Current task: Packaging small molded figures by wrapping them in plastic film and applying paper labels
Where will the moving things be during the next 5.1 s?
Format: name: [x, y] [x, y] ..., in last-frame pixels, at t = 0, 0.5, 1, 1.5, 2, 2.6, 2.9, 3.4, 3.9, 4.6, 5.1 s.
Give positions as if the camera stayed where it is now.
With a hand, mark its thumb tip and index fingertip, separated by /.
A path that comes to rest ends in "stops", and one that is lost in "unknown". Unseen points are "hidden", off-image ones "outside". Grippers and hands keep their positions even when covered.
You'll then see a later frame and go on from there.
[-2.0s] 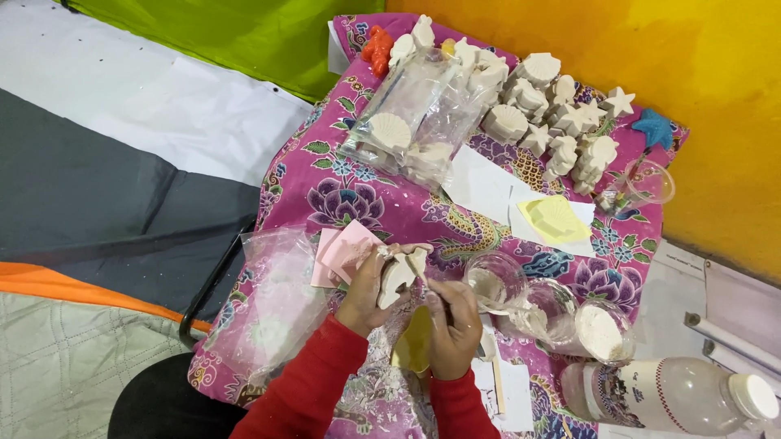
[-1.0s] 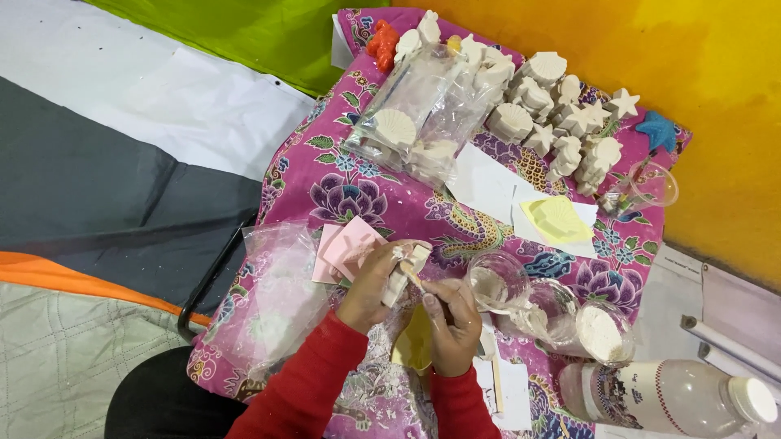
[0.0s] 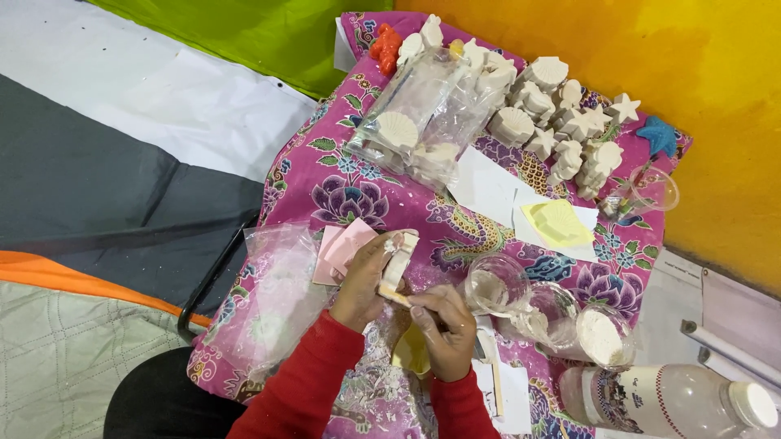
white plaster figure: [398, 262] [401, 270] [409, 272] [406, 272] [408, 273] [406, 269] [402, 268] [399, 274] [400, 278] [404, 271] [400, 266]
wooden craft stick: [399, 299] [412, 289] [439, 275] [424, 278] [431, 278] [424, 280] [426, 279] [428, 272] [430, 277] [421, 276] [404, 286]
left hand: [396, 240]/[407, 234] [400, 247]/[413, 238] [410, 258]/[429, 237] [405, 261]/[428, 244] [407, 263]/[431, 250] [396, 263]/[420, 247] [390, 249]/[413, 240] [397, 244]/[425, 242] [400, 254]/[417, 249] [397, 248]/[412, 248] [388, 243]/[407, 241]
right hand: [412, 309]/[409, 300] [424, 304]/[420, 293] [445, 296]/[443, 281] [431, 298]/[430, 284] [436, 296]/[435, 283] [432, 301]/[432, 287] [433, 301]/[433, 286] [435, 297]/[434, 280] [432, 299]/[434, 280] [428, 297]/[428, 283] [414, 302]/[411, 288]

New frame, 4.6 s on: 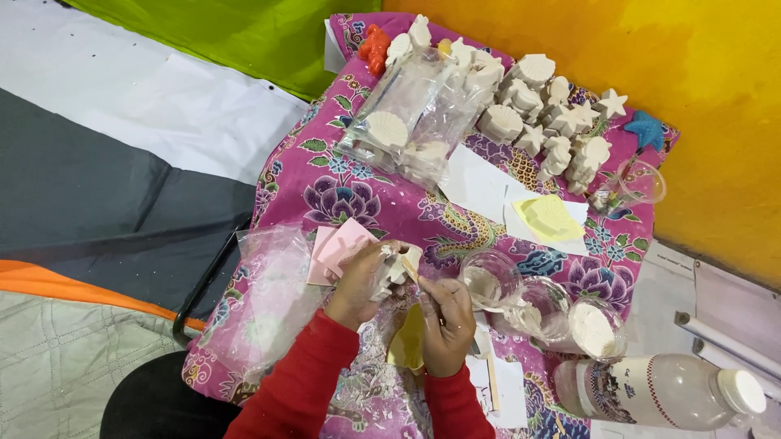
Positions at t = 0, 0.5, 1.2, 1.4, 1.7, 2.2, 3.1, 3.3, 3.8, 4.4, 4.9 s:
white plaster figure: [397, 270] [392, 264] [391, 266] [392, 268] [391, 270] [391, 266] [382, 263] [381, 259] [375, 257] [387, 263] [403, 380]
wooden craft stick: [412, 273] [396, 284] [391, 284] [393, 282] [390, 287] [392, 287] [391, 286] [382, 291] [387, 296] [427, 367] [421, 392]
left hand: [389, 247]/[404, 246] [380, 242]/[399, 239] [384, 240]/[399, 236] [382, 245]/[396, 236] [381, 243]/[394, 240] [382, 243]/[398, 237] [380, 241]/[396, 234] [375, 235]/[397, 233] [370, 233]/[386, 234] [376, 240]/[389, 236] [399, 328]/[420, 335]
right hand: [420, 295]/[420, 280] [407, 299]/[403, 285] [404, 298]/[400, 286] [407, 298]/[404, 287] [404, 303]/[398, 291] [407, 301]/[400, 290] [407, 301]/[401, 291] [398, 305]/[392, 294] [405, 308]/[398, 300] [442, 385]/[435, 370] [380, 422]/[424, 332]

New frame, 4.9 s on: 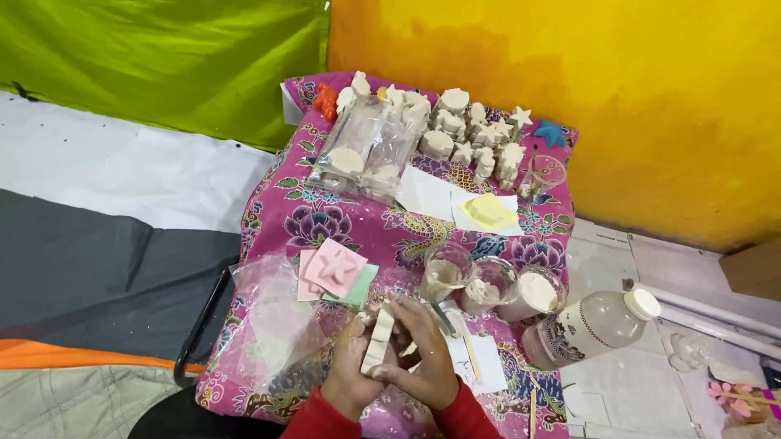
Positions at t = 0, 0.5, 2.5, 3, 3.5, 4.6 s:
white plaster figure: [379, 339] [395, 290] [413, 84] [412, 81] [410, 91] [410, 91]
wooden craft stick: [396, 357] [391, 375] stops
white paper sheet: [425, 194] [425, 194] [425, 194] [425, 194] [425, 194] [408, 173]
left hand: [372, 311]/[390, 311] [364, 275]/[387, 264] unknown
right hand: [368, 378]/[390, 301] [385, 327]/[404, 253] [409, 98]/[420, 78] [403, 98]/[415, 78] [432, 61]/[434, 40] [418, 184]/[426, 185]

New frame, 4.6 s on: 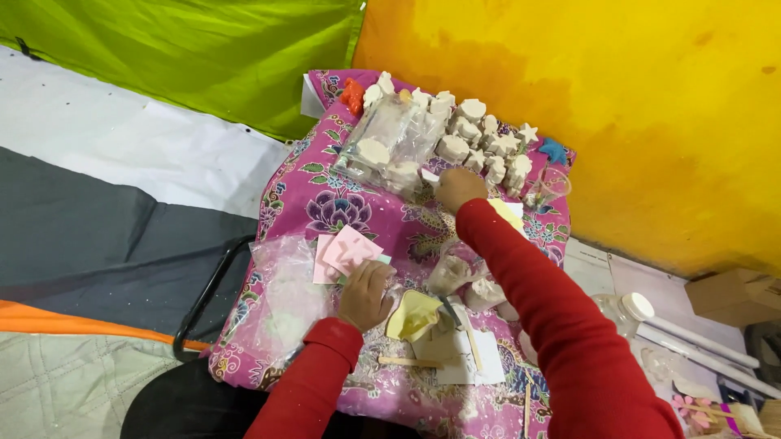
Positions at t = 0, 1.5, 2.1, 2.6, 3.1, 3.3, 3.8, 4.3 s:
yellow silicone mold: [414, 316] [414, 316] [414, 316] [414, 316] [414, 308] [402, 305] [386, 294] [357, 267]
white paper sheet: [432, 179] [495, 360] [496, 358] [508, 370] [498, 360] stops
left hand: [392, 289]/[394, 265] [391, 281]/[392, 279] [379, 277]/[375, 277] [359, 260]/[360, 250] [399, 296]/[404, 263] [382, 289]/[390, 277] [371, 266]/[375, 271] [342, 243]/[349, 241]
right hand: [439, 190]/[445, 192] [503, 395]/[503, 390] [496, 384]/[494, 375] [480, 378]/[482, 369] [433, 322]/[435, 302] [425, 315]/[431, 292] [414, 286]/[407, 274] [381, 245]/[376, 246]

